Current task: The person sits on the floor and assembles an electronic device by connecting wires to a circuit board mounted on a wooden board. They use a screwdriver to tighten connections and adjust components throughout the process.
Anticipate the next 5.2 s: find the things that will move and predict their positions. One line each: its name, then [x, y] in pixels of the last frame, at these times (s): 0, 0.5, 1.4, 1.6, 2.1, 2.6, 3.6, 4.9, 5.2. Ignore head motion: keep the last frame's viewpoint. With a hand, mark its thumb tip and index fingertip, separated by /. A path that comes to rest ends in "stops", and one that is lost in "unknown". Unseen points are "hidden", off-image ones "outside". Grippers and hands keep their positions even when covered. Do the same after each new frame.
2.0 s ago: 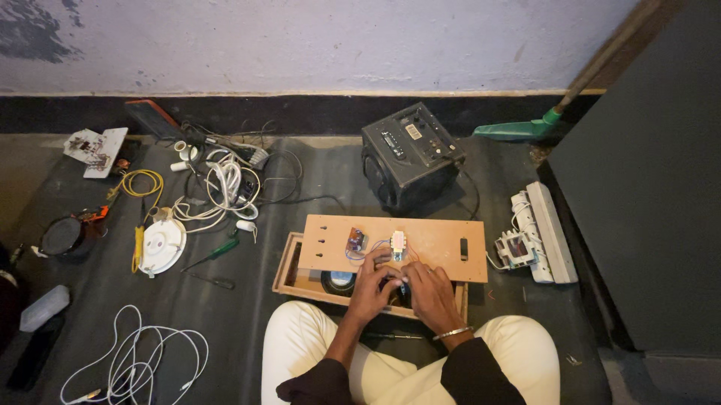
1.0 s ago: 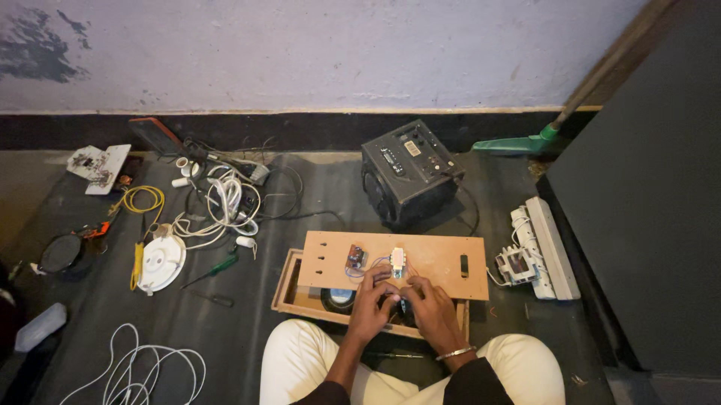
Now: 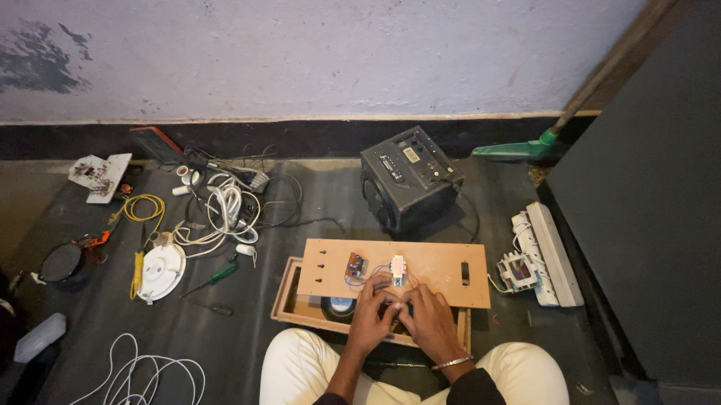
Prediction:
right hand: [402, 308]/[406, 300] [403, 312]/[405, 302] [413, 315]/[405, 300] [417, 312]/[403, 295] [406, 308]/[408, 305] [415, 310]/[414, 302] [412, 314]/[405, 305] [420, 316]/[404, 303] [411, 310]/[406, 303]

